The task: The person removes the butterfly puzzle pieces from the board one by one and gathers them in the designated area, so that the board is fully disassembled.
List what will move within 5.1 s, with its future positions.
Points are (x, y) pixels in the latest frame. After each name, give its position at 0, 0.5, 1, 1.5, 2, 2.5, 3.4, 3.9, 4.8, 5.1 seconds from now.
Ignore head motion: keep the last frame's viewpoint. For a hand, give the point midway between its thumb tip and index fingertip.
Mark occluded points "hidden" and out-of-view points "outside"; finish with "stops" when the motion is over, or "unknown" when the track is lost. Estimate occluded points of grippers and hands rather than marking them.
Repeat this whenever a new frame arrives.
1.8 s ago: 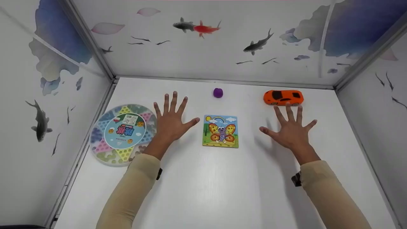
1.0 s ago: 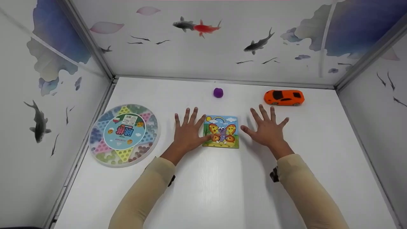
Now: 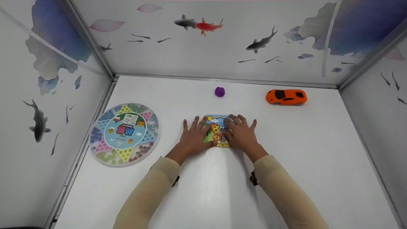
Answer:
puzzle piece with yellow sun: (211, 120) (211, 120) (211, 120) (210, 119) (210, 119) (210, 119) (211, 120) (235, 120) (251, 123) (252, 124)
right hand: (227, 127) (219, 125) (216, 127) (216, 124) (214, 122) (213, 122) (216, 121) (236, 124) (253, 128) (253, 126)

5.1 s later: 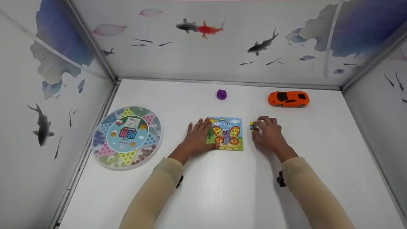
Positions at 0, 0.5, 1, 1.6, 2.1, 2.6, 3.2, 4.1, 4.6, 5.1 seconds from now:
right hand: (255, 129) (239, 128) (231, 126) (227, 125) stops

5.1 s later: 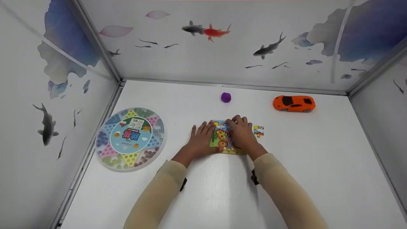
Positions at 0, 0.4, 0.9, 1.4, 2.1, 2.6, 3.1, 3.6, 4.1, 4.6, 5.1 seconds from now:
blue puzzle piece with rainbow: (226, 126) (234, 126) (254, 128) (270, 131) stops
right hand: (229, 126) (236, 129) (257, 130) (273, 133) (272, 133) (271, 133) (258, 131) (244, 130) (241, 129) (236, 128) (236, 128)

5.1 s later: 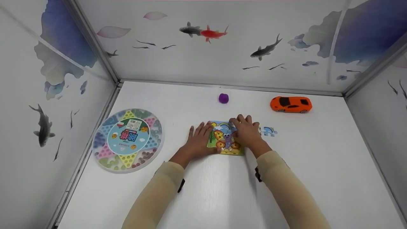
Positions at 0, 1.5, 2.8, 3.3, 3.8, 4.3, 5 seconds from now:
puzzle piece with cloud and wing tip: hidden (234, 127) (237, 128) (240, 128) (250, 127) (267, 131) (281, 132)
right hand: (234, 128) (234, 130) (236, 133) (241, 134) (251, 132) (268, 133) (282, 136)

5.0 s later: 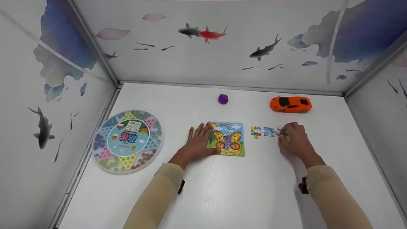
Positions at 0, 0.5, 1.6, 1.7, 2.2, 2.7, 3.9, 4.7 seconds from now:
right hand: (282, 136) (282, 137) (282, 136) (282, 136) (281, 136) (262, 134) (220, 138) (215, 137)

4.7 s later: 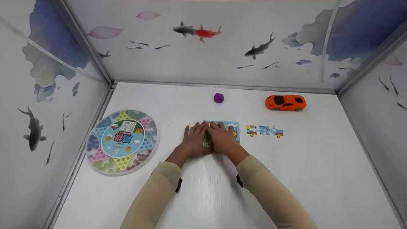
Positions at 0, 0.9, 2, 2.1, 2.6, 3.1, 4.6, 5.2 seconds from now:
green puzzle piece with tree: (208, 137) (209, 137) (209, 137) (209, 137) (209, 136) (215, 135) (251, 141) (250, 141)
right hand: (211, 136) (212, 134) (212, 134) (211, 134) (212, 135) (219, 137) (251, 144) (251, 145)

